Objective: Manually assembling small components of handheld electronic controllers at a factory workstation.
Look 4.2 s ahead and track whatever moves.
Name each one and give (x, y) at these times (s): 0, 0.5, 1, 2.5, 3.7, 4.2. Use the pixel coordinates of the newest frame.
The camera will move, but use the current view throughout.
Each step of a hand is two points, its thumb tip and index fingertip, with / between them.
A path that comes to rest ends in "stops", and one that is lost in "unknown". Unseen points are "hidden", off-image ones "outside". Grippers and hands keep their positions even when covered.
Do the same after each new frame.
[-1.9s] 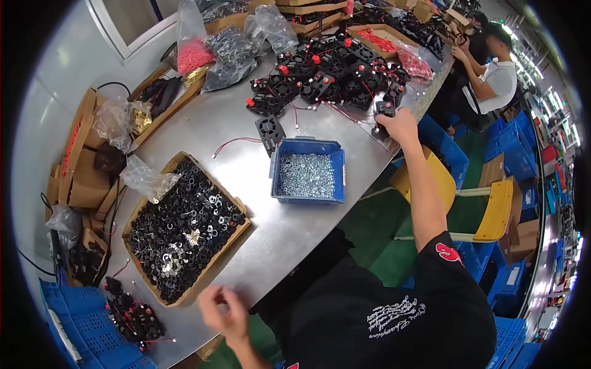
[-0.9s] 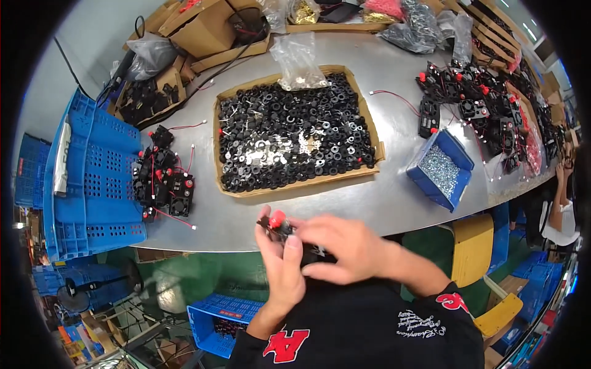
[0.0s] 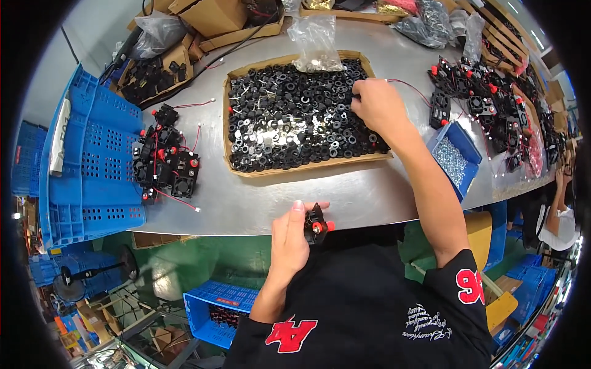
black fan panel with red terminal: (316, 226) (333, 234) (311, 226) (326, 205) (339, 204) (342, 204)
black terminal post with metal stud: hidden (326, 209) (306, 201) (387, 171) (350, 207) hidden
left hand: (297, 200)/(326, 206) (328, 209)/(335, 199) (304, 201)/(311, 194) (314, 195)/(338, 180) (356, 213)/(329, 175) (354, 221)/(350, 198)
right hand: (361, 99)/(365, 93) (344, 210)/(335, 193) (333, 121)/(338, 119) (390, 175)/(383, 156) (364, 206)/(355, 195) (362, 201)/(353, 194)

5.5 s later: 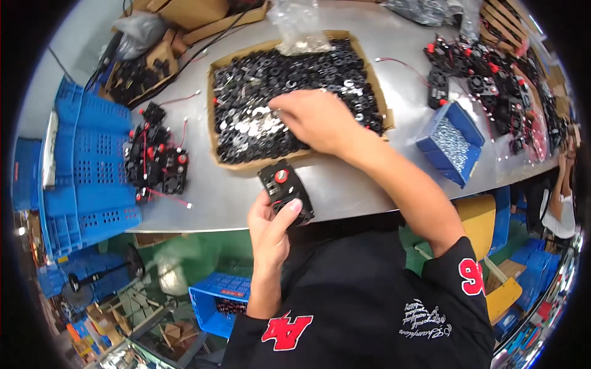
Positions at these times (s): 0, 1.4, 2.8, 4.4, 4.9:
black fan panel with red terminal: (285, 192) (300, 188) (303, 188) (283, 199) (287, 197)
left hand: (296, 201)/(292, 181) (312, 198)/(308, 178) (319, 197)/(310, 175) (301, 208)/(292, 190) (305, 205)/(294, 187)
right hand: (287, 113)/(279, 104) (358, 117)/(351, 109) (326, 181)/(319, 173) (259, 127)/(261, 126) (308, 182)/(307, 180)

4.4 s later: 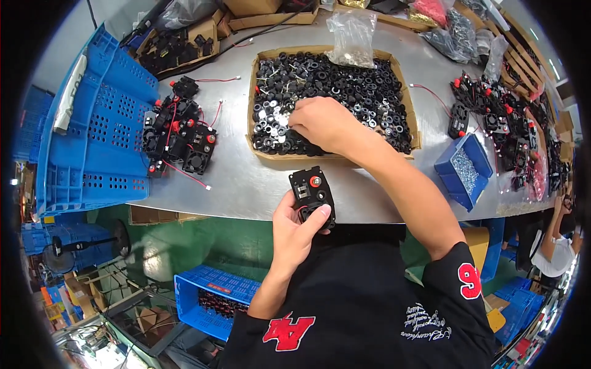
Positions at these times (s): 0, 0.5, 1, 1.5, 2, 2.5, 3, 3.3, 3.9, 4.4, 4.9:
black fan panel with red terminal: (312, 196) (316, 194) (341, 192) (356, 192) (362, 193) (364, 194) (363, 196) (365, 195) (373, 192) (373, 192) (367, 186)
left hand: (330, 206)/(321, 188) (334, 204)/(323, 186) (358, 205)/(348, 185) (371, 204)/(361, 183) (375, 207)/(366, 188) (378, 207)/(369, 189) (378, 210)/(364, 190) (376, 207)/(363, 185) (380, 199)/(372, 172) (379, 199)/(370, 171) (373, 192)/(364, 165)
right hand: (298, 123)/(300, 122) (343, 182)/(341, 180) (365, 192)/(360, 187) (409, 183)/(409, 177) (459, 173)/(461, 169) (469, 170)/(469, 163) (387, 201)/(382, 193) (387, 199)/(384, 189) (392, 191)/(389, 182) (394, 190)/(393, 182) (390, 184)/(385, 177)

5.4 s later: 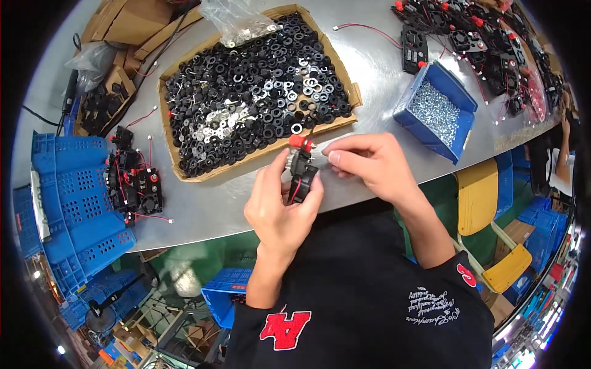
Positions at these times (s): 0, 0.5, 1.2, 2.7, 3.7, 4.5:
black fan panel with red terminal: (300, 172) (305, 169) (307, 172) (300, 176) (116, 173) (115, 174)
black fan panel with red terminal: (415, 50) (415, 50) (415, 50) (415, 50) (415, 50) (440, 13)
left hand: (317, 176)/(293, 151) (321, 179)/(302, 163) (326, 181)/(297, 157) (314, 176)/(282, 155) (108, 175)/(103, 180) (300, 207)/(298, 206)
right hand: (333, 161)/(326, 160) (329, 170)/(323, 160) (331, 163)/(326, 156) (326, 178)/(322, 159) (467, 120)/(470, 112) (434, 18)/(432, 14)

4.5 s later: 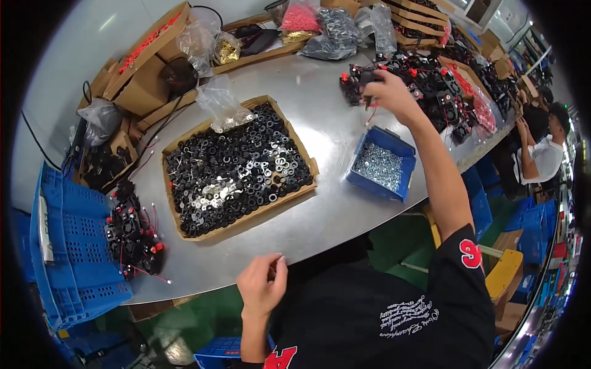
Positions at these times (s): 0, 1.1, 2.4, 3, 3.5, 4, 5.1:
black fan panel with red terminal: (369, 85) (278, 271) (269, 280) stops
left hand: (281, 258)/(279, 258) (259, 268)/(268, 261) (241, 262)/(251, 254) (241, 261)/(254, 251) (244, 260)/(254, 252) (239, 263)/(250, 256) (245, 260)/(254, 253)
right hand: (369, 88)/(370, 83) (219, 185)/(218, 176) (253, 158)/(244, 149) (260, 139)/(257, 133) (257, 149)/(258, 143) (243, 132)/(245, 126) (243, 144)/(246, 139)

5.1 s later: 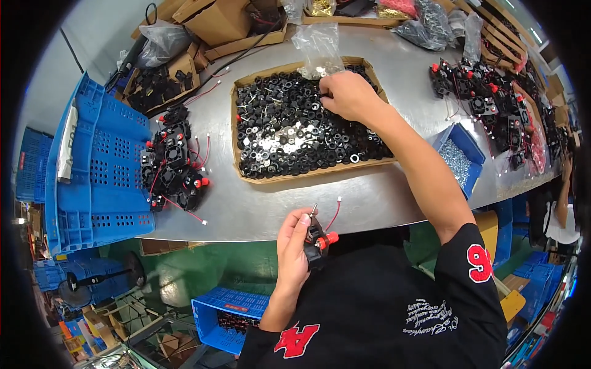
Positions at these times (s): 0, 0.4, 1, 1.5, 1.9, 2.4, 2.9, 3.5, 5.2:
black fan panel with red terminal: (316, 244) (321, 242) (351, 243) (357, 232) (342, 217) (350, 212) (357, 210) (354, 208) (328, 208)
black terminal post with metal stud: (312, 215) (317, 215) (350, 211) (357, 197) (378, 187) (368, 207) (371, 205) hidden hidden
left hand: (306, 215)/(317, 210) (312, 216)/(323, 210) (343, 211)/(352, 214) (348, 201)/(356, 204) (333, 201)/(355, 196) (342, 215)/(352, 188) (357, 216)/(358, 189) (361, 217)/(359, 195) (338, 221)/(330, 197)
right hand: (329, 96)/(332, 92) (338, 171)/(339, 165) (363, 205)/(360, 194) (368, 192)/(368, 178) (390, 183)/(376, 173) (382, 206)/(366, 196) (379, 203)/(363, 194) (372, 204)/(363, 194) (350, 127)/(347, 121)

